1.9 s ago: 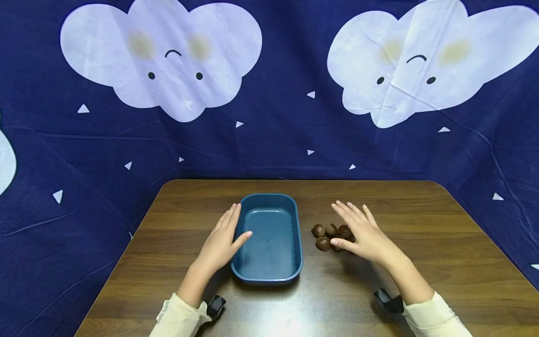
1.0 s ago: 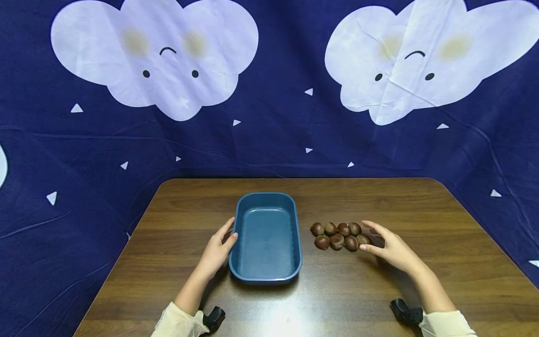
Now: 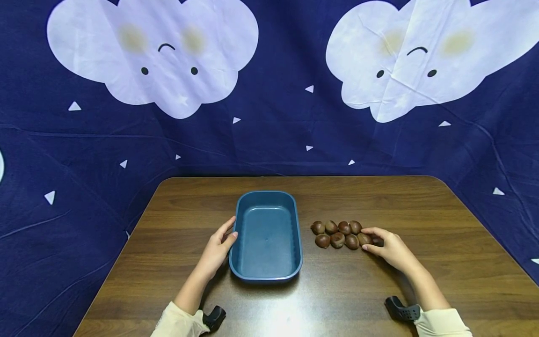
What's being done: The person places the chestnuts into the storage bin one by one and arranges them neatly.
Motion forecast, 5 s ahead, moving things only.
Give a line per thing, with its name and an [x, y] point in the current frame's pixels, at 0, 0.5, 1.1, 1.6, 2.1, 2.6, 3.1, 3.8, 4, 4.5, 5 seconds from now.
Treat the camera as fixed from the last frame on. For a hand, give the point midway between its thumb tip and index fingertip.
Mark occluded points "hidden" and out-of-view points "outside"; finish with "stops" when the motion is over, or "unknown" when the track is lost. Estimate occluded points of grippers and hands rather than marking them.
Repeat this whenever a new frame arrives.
brown chestnut: [364, 240] [365, 233] [352, 221] [318, 219] [282, 227] [258, 244] [251, 254] [253, 261] stops
right hand: [363, 240] [365, 233] [352, 221] [318, 221] [281, 229] [258, 247] [251, 258] [253, 265] [252, 264] [249, 258] [247, 243]

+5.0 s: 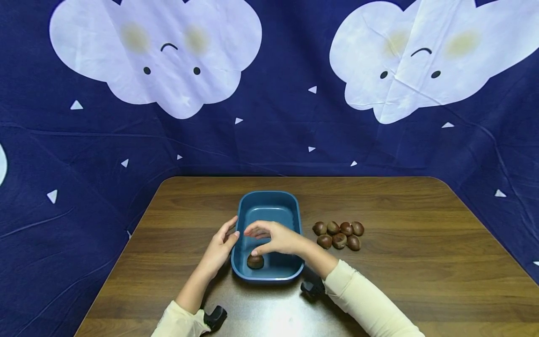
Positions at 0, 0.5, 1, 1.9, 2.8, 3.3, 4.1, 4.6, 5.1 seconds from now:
brown chestnut: [353, 242] [353, 242] [353, 242] [353, 242] [354, 242] [355, 242] [345, 229] [324, 223] [295, 220]
right hand: [249, 244] [269, 230] [306, 225] [352, 232] [352, 242] [353, 242] [344, 229] [324, 223] [294, 221]

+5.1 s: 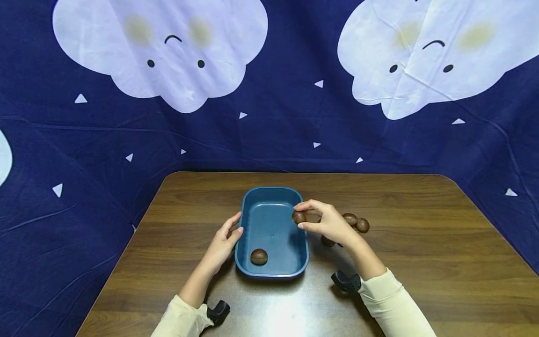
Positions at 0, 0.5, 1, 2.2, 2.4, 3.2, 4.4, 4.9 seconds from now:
brown chestnut: [299, 217] [275, 221] [259, 232] [260, 239] stops
right hand: [298, 218] [273, 223] [257, 234] [257, 240] [256, 239] [259, 221] [334, 223] [343, 233]

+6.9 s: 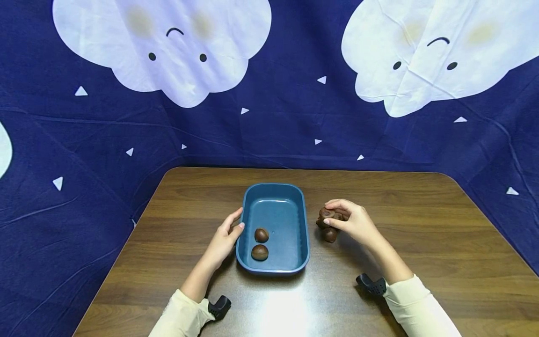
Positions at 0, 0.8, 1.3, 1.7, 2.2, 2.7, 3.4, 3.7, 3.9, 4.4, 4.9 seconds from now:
brown chestnut: [327, 215] [279, 212] [269, 211] [263, 216] stops
right hand: [326, 215] [278, 213] [266, 212] [260, 218] [260, 222] [261, 223] [258, 214] [263, 207] [274, 205] [304, 213] [322, 225]

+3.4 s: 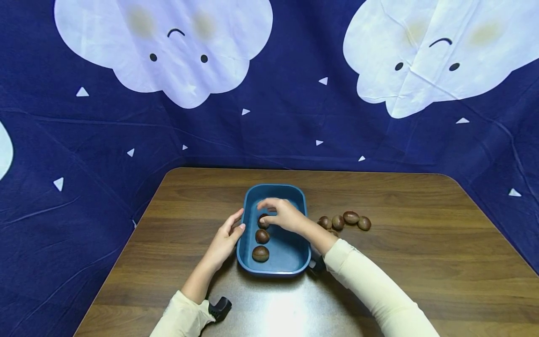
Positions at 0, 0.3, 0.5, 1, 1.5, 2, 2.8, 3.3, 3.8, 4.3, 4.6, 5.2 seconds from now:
brown chestnut: [332, 233] [332, 233] [332, 233] [332, 233] [332, 233] [332, 233] [329, 235] [326, 223] [309, 206] [285, 198] [276, 196] [265, 196]
right hand: [259, 215] [264, 208] [275, 206] [305, 215] [324, 226] [329, 234] [329, 236] [326, 224] [307, 207] [283, 198] [274, 197] [262, 197]

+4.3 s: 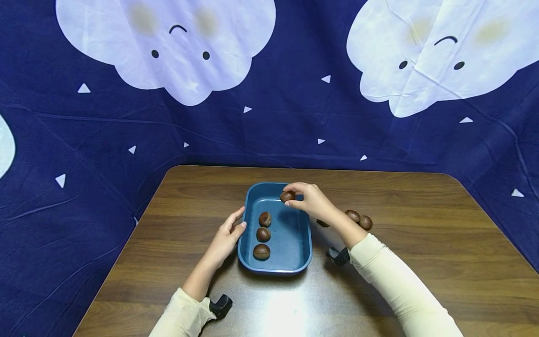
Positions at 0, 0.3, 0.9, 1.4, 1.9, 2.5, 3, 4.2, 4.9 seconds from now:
brown chestnut: [287, 197] [278, 195] [266, 195] [264, 200] [265, 206] stops
right hand: [285, 197] [276, 196] [263, 196] [261, 202] [262, 206] [262, 201] [271, 191] [357, 209] [363, 222]

